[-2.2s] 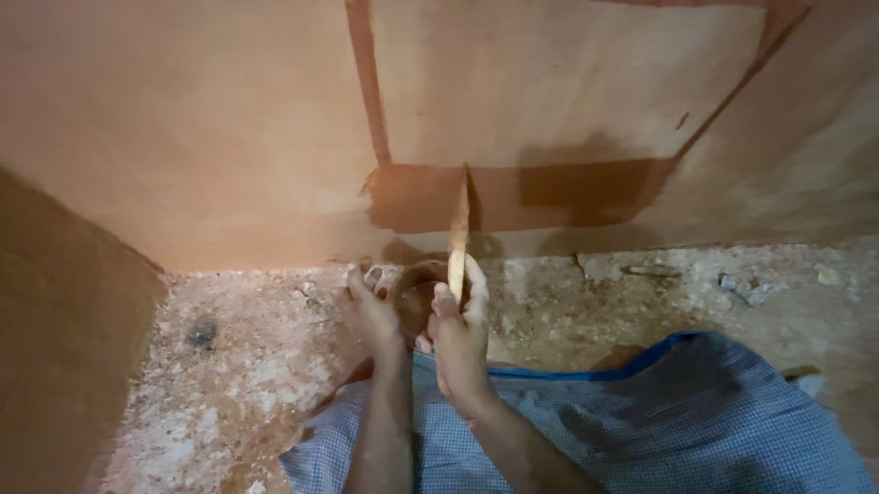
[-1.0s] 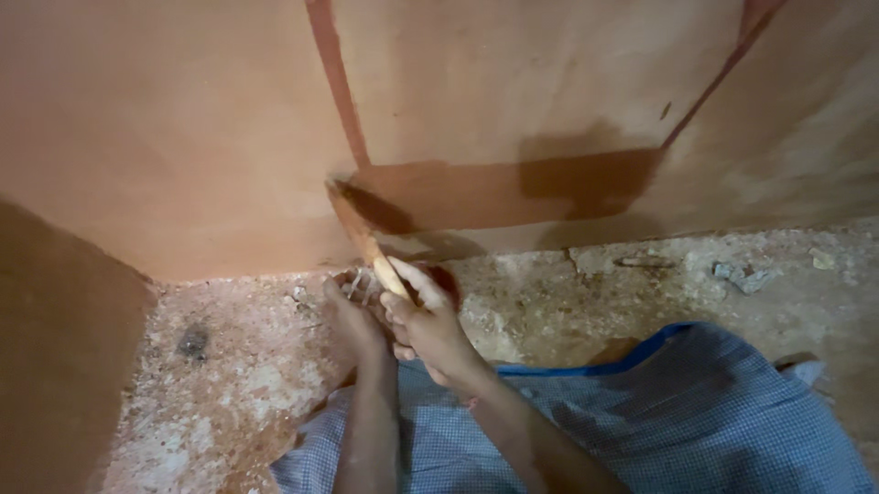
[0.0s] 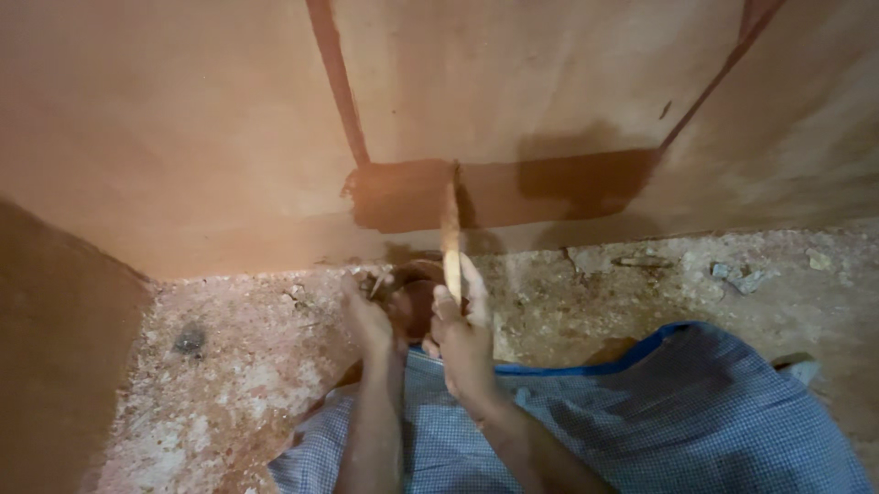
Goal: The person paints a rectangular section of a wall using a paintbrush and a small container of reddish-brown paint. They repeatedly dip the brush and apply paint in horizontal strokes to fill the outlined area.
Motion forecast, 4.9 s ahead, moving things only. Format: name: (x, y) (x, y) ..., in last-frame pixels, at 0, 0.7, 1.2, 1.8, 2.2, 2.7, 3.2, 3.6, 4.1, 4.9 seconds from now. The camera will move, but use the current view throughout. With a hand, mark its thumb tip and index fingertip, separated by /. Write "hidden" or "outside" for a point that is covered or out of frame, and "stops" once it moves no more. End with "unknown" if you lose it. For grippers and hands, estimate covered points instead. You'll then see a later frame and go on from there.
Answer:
wooden-handled paintbrush: (450, 233) (472, 231) (455, 229) (468, 229) (481, 233) (443, 235) (490, 236) (431, 235) (496, 236) (468, 233)
left hand: (345, 277)/(373, 273) (355, 273)/(378, 270) (359, 271)/(383, 268) (361, 271)/(383, 269) (363, 270)/(389, 266) (368, 266)/(387, 261) (376, 264)/(396, 263) (373, 263)/(396, 261) (375, 268)/(398, 264) (381, 266)/(407, 267)
right hand: (440, 294)/(458, 256) (472, 283)/(479, 248) (446, 282)/(462, 247) (469, 284)/(477, 248) (471, 287)/(484, 252) (450, 294)/(458, 258) (483, 290)/(495, 255) (436, 285)/(442, 248) (484, 292)/(501, 259) (473, 286)/(482, 253)

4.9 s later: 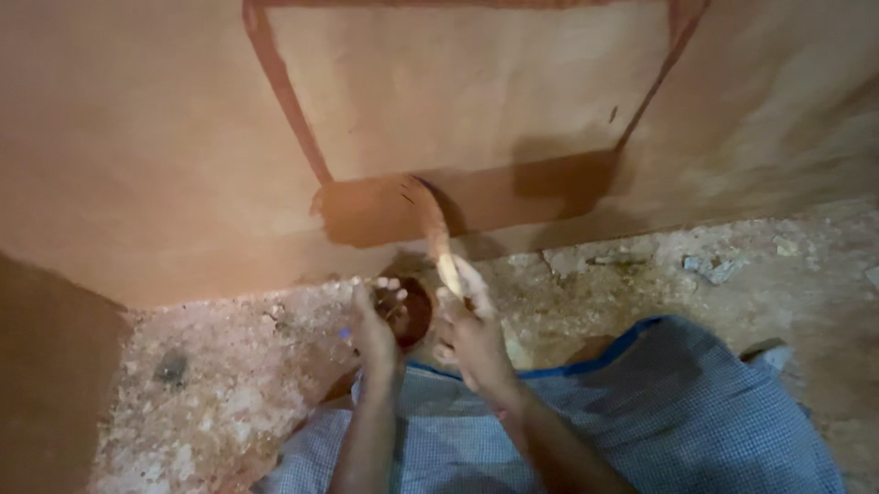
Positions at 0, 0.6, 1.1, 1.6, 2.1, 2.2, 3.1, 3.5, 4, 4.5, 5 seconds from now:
wooden-handled paintbrush: (438, 246) (457, 248) (458, 250) (444, 279) (460, 277) (433, 278) (457, 252) (483, 258) (457, 262) (470, 249) (490, 252)
left hand: (357, 284)/(383, 283) (397, 304)/(421, 299) (440, 316)/(460, 309) (464, 306)/(471, 299) (391, 303)/(413, 305) (364, 305)/(374, 299) (365, 303)/(383, 294) (374, 299)/(394, 292) (387, 295)/(408, 297) stops
right hand: (446, 298)/(454, 264) (457, 295)/(464, 263) (478, 303)/(475, 269) (473, 325)/(465, 297) (487, 330)/(479, 298) (467, 332)/(456, 299) (481, 314)/(478, 279) (479, 320)/(490, 281) (474, 327)/(493, 284) (496, 306)/(507, 279) (511, 313)/(516, 296)

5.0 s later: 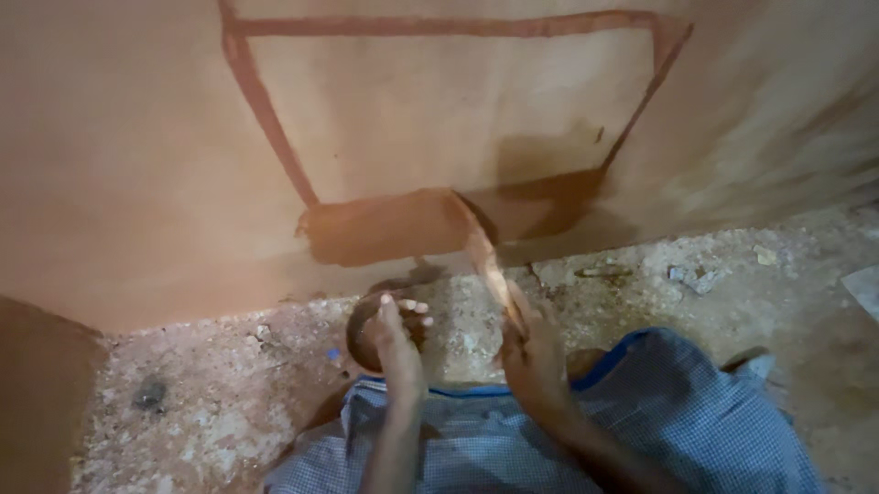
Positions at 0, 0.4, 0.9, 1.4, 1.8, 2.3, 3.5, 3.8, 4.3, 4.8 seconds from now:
wooden-handled paintbrush: (485, 261) (468, 264) (458, 263) (453, 274) (491, 268) (403, 272) (498, 263) (483, 267) (514, 265) (472, 266)
left hand: (383, 300)/(411, 309) (366, 299)/(396, 302) (355, 302)/(383, 304) (360, 304)/(390, 305) (356, 305)/(386, 306) (310, 322)/(338, 310) (318, 317)/(333, 292) (323, 316)/(345, 301) (335, 315)/(359, 302) (342, 314)/(374, 309)
right hand: (507, 322)/(512, 304) (485, 324)/(492, 285) (477, 327)/(486, 288) (464, 325)/(476, 289) (497, 323)/(513, 283) (419, 331)/(426, 285) (510, 328)/(522, 281) (491, 325)/(503, 278) (513, 322)/(532, 282) (494, 332)/(501, 288)

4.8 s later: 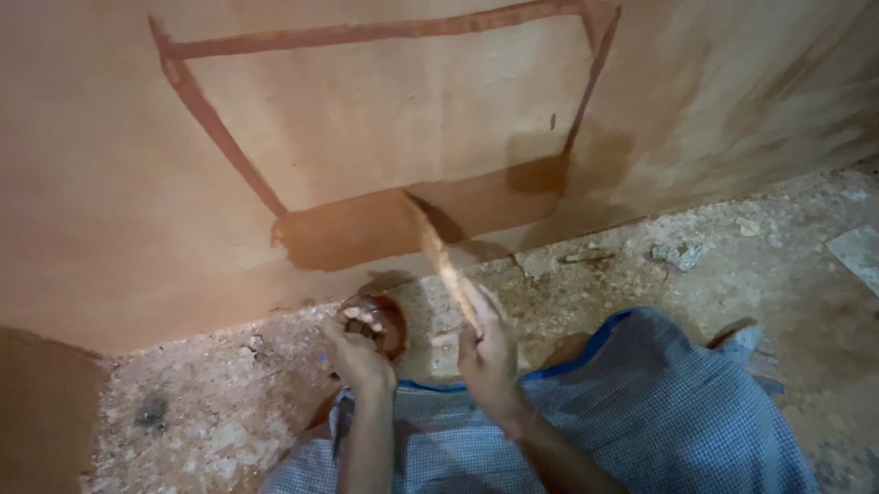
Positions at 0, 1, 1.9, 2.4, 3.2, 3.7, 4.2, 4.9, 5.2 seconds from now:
wooden-handled paintbrush: (441, 261) (504, 248) (517, 248) (520, 244) (516, 246) (340, 274) (518, 235) (525, 238) (525, 242)
left hand: (322, 319)/(355, 311) (336, 317)/(366, 308) (344, 317)/(376, 315) (346, 312)/(378, 310) (342, 313)/(373, 311) (374, 308)/(390, 312) (360, 309)/(383, 316) (384, 313)/(409, 320) (385, 313)/(411, 321)
right hand: (468, 324)/(471, 280) (511, 315)/(524, 271) (521, 303)/(536, 266) (529, 303)/(544, 265) (516, 297)/(531, 258) (370, 334)/(371, 290) (543, 295)/(546, 255) (539, 298)/(552, 260) (534, 298)/(546, 257)

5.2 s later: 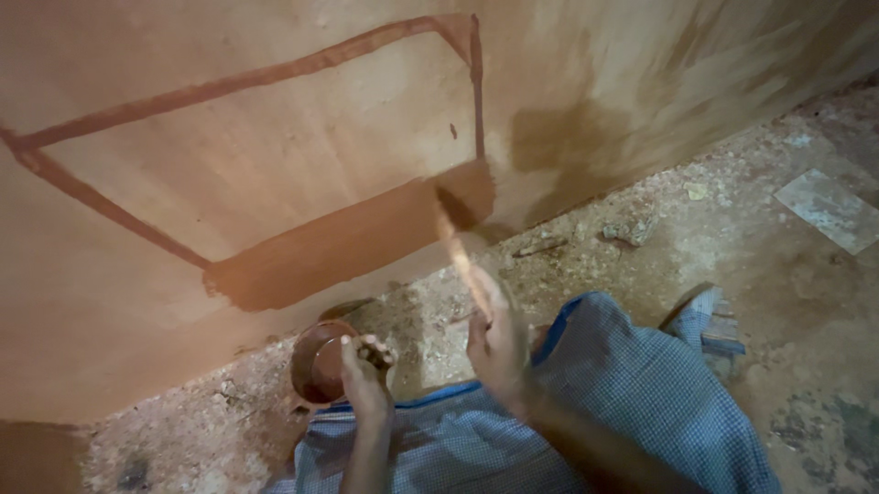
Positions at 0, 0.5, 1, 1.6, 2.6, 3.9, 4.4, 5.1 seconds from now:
wooden-handled paintbrush: (457, 252) (469, 251) (479, 246) (476, 249) (499, 238) (498, 234) (464, 244) (512, 230)
left hand: (343, 340)/(371, 343) (344, 339)/(374, 342) (346, 338)/(375, 342) (348, 339)/(378, 341) (368, 320)/(333, 288) (386, 336)/(338, 302) (386, 335)/(335, 301) (381, 331)/(329, 298)
right hand: (475, 308)/(480, 265) (489, 313)/(494, 269) (492, 297)/(502, 265) (491, 300)/(499, 271) (514, 300)/(520, 265) (517, 282)/(520, 263) (499, 299)/(497, 273) (525, 284)/(529, 267)

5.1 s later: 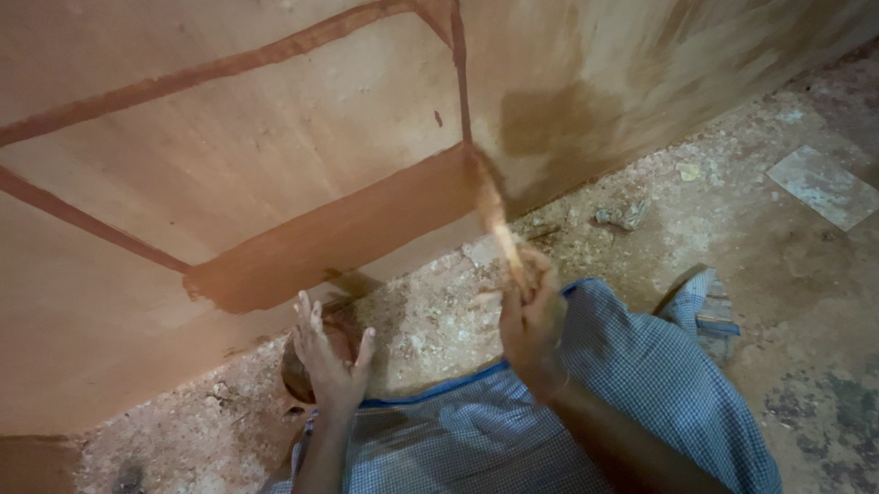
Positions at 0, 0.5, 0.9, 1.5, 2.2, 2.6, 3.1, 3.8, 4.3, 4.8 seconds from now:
wooden-handled paintbrush: (496, 222) (493, 224) (479, 228) (492, 229) (480, 224) (435, 252) (236, 329) (469, 255) (383, 300) (272, 348)
left hand: (369, 331)/(313, 301) (369, 331)/(315, 301) (368, 330)/(311, 300) (368, 330)/(311, 301) (368, 325)/(311, 297) (332, 320)/(272, 304) (189, 359)/(168, 363) (209, 351)/(196, 351) (193, 363)/(189, 363) (164, 385)/(170, 375)
right hand: (511, 276)/(515, 259) (510, 277)/(514, 259) (502, 284)/(506, 264) (506, 280)/(512, 262) (504, 272)/(505, 255) (459, 303)/(464, 287) (280, 382)/(279, 360) (476, 295)/(483, 290) (399, 338)/(404, 324) (321, 382)/(320, 368)

